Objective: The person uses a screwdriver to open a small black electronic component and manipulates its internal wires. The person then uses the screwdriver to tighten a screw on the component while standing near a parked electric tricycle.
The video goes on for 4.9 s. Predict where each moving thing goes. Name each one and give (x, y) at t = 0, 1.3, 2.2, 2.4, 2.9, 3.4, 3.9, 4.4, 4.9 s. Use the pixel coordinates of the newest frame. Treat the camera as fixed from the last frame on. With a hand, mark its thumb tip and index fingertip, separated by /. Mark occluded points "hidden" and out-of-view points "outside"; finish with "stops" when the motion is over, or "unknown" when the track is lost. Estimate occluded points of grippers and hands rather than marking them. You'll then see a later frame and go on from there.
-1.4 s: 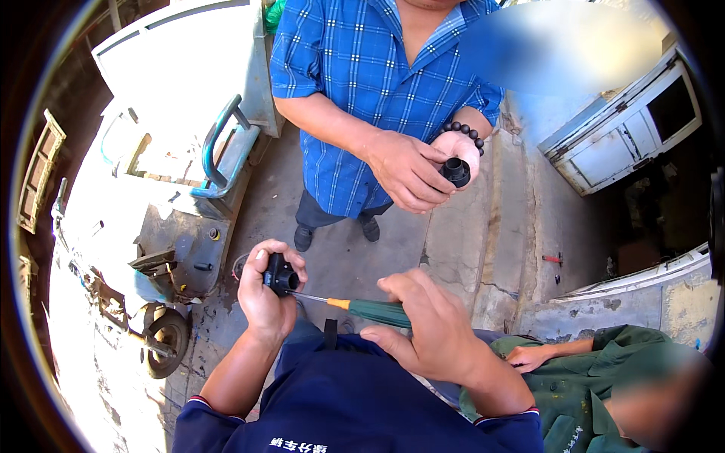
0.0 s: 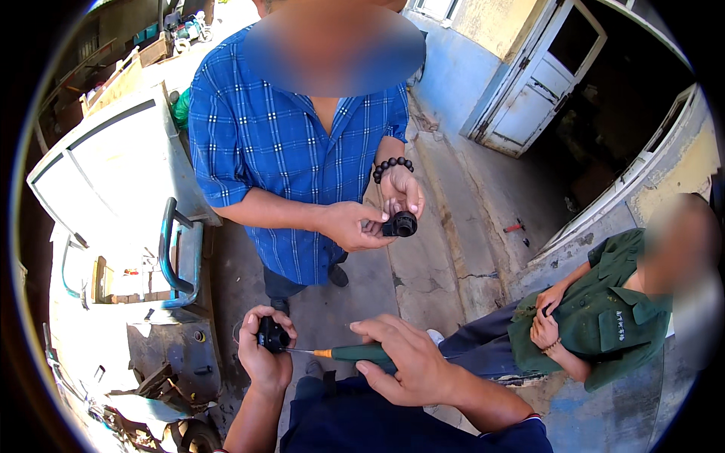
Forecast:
small black electronic component with wire: (272, 335) (277, 327) (294, 330) (297, 329) (316, 309) (305, 304) (297, 303) (297, 309) (295, 309)
green and orange screwdriver: (338, 353) (336, 332) (338, 340) (344, 336) (401, 321) (397, 297) (393, 285) (380, 285) (364, 293)
left hand: (252, 317)/(269, 313) (250, 302)/(279, 299) (267, 305)/(299, 307) (271, 304)/(302, 306) (279, 283)/(314, 284) (274, 277)/(311, 277) (267, 277)/(303, 275) (266, 285)/(305, 279) (263, 286)/(303, 279)
right hand: (359, 366)/(361, 326) (368, 340)/(376, 300) (363, 358)/(357, 312) (370, 352)/(364, 307) (415, 320)/(428, 276) (405, 280)/(416, 235) (399, 264)/(413, 222) (406, 273)/(424, 257) (387, 288)/(409, 270)

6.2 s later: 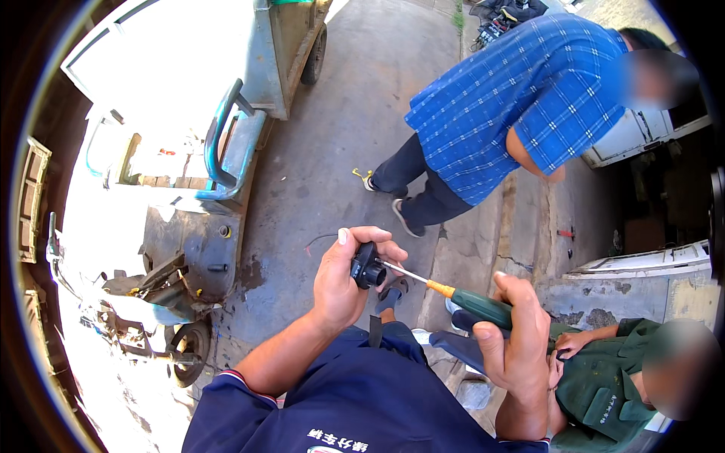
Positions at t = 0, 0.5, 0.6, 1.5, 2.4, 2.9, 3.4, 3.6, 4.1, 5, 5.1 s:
small black electronic component with wire: (367, 266) (342, 266) (343, 263) (452, 114) (515, 77) (558, 118) (584, 137) (587, 143) (599, 161) (608, 187) (607, 189)
green and orange screwdriver: (457, 296) (430, 289) (434, 282) (520, 122) (552, 95) (591, 139) (604, 155) (620, 156) (621, 179) (625, 196) (623, 198)
left hand: (336, 230)/(384, 236) (314, 231)/(359, 237) (311, 227)/(357, 234) (426, 82)/(456, 99) (510, 61)/(521, 79) (563, 103)/(564, 120) (592, 128)/(589, 143) (596, 137)/(591, 150) (609, 157)/(603, 168) (617, 188)/(611, 195) (617, 189)/(611, 195)
right hand: (482, 315)/(492, 293) (457, 313)/(466, 283) (461, 295)/(472, 255) (534, 137)/(543, 113) (562, 105)/(566, 103) (592, 148)/(597, 152) (604, 160)/(606, 168) (620, 159)/(624, 167) (621, 181)/(622, 189) (624, 197)/(627, 208) (622, 199)/(624, 210)

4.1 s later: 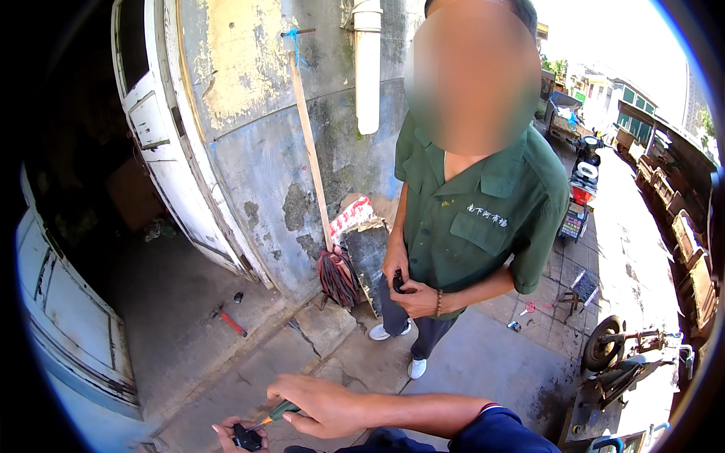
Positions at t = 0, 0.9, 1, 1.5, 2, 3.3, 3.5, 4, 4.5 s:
small black electronic component with wire: (247, 437) (231, 381) (238, 382) (233, 365) (264, 362) (261, 359) (261, 352) (258, 356) (258, 365)
green and orange screwdriver: (274, 416) (253, 368) (265, 371) (267, 354) (294, 343) (300, 344) (292, 341) (273, 358) (273, 364)
left hand: (213, 426)/(237, 419) (205, 360)/(228, 364) (209, 360)/(234, 366) (212, 341)/(233, 347) (239, 338)/(266, 346) (235, 332)/(267, 340) (237, 326)/(267, 333) (233, 331)/(265, 338) (234, 339)/(265, 347)
right hand: (281, 414)/(274, 394) (263, 372)/(264, 349) (275, 376)/(278, 354) (282, 357)/(285, 337) (312, 347)/(315, 320) (328, 353)/(327, 322) (320, 349)/(321, 317) (297, 378)/(285, 365) (299, 374)/(282, 356)

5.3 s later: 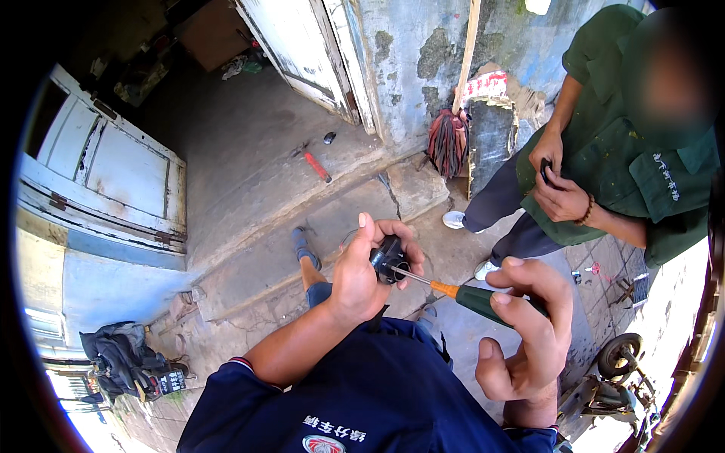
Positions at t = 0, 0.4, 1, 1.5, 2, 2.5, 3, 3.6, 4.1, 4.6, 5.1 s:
small black electronic component with wire: (390, 260) (388, 260) (386, 259) (402, 264) (418, 278) (421, 276) (421, 275) (420, 273) (415, 291) (405, 278) (419, 287)
green and orange screwdriver: (459, 293) (459, 296) (465, 313) (459, 311) (518, 292) (514, 284) (515, 295) (510, 291) (503, 291) (538, 295) hidden
right hand: (495, 322)/(498, 298) (492, 328)/(498, 304) (491, 326)/(522, 307) (442, 312)/(427, 301) (437, 322)/(432, 299) (437, 326)/(426, 300) (437, 336)/(433, 311) (432, 325)/(429, 305) (433, 324)/(428, 311) (545, 230)/(544, 235) (580, 236)/(577, 240)

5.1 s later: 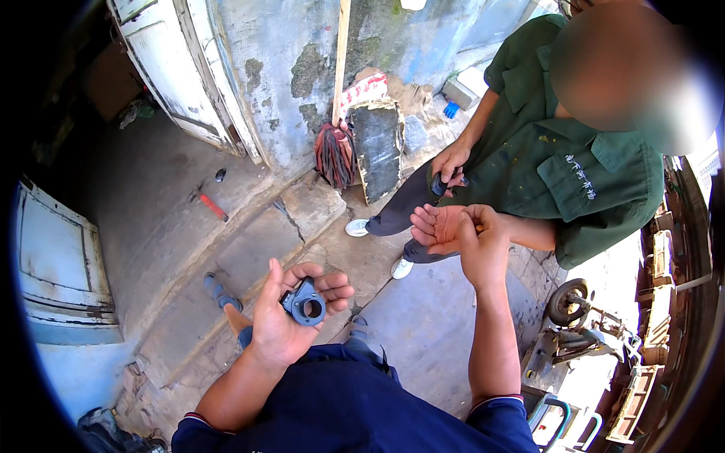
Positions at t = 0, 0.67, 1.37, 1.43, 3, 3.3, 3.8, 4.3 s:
small black electronic component with wire: (304, 302) (315, 300) (306, 297) (308, 297) (319, 307) (304, 305) (309, 282) (318, 292)
green and orange screwdriver: hidden hidden (404, 317) hidden (431, 295) (428, 295) (420, 293) (407, 290)
left hand: (270, 259)/(318, 268) (280, 256)/(332, 269) (277, 262)/(325, 270) (278, 262)/(325, 270) (286, 253)/(333, 271) (270, 259)/(324, 274) (272, 239)/(324, 248) (282, 244)/(341, 262)
right hand: (466, 210)/(465, 215) (387, 283)/(383, 272) (320, 311)/(318, 305) (323, 311)/(323, 306) (352, 313)/(342, 291) (424, 254)/(425, 248) (485, 242)/(484, 245) (566, 273)/(521, 271)

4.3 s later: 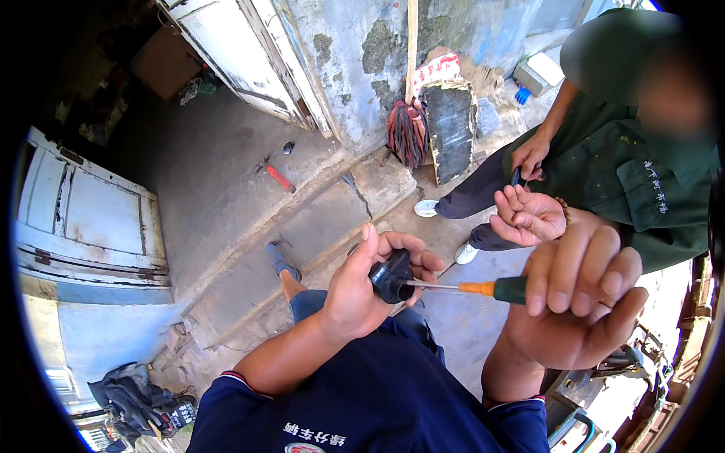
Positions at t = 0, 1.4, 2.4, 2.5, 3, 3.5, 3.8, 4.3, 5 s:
small black electronic component with wire: (392, 276) (377, 319) (367, 311) (361, 305) (351, 302) (349, 290) (351, 287) (352, 278) (364, 291)
green and orange screwdriver: (496, 289) (493, 362) (497, 348) (489, 361) (457, 380) (451, 349) (439, 337) (456, 366) (483, 362)
left hand: (360, 224)/(419, 247) (314, 261)/(410, 288) (312, 255)/(388, 270) (309, 251)/(377, 263) (293, 249)/(364, 257) (297, 241)/(358, 247) (305, 231)/(364, 243) (288, 242)/(360, 235) (391, 312)/(385, 264)
right hand: (644, 294)/(608, 285) (455, 340)/(459, 331) (457, 352)/(460, 339) (450, 366)/(453, 352) (421, 381)/(419, 367) (424, 345)/(400, 339) (435, 338)/(403, 330) (427, 375)/(406, 334) (442, 360)/(436, 339)

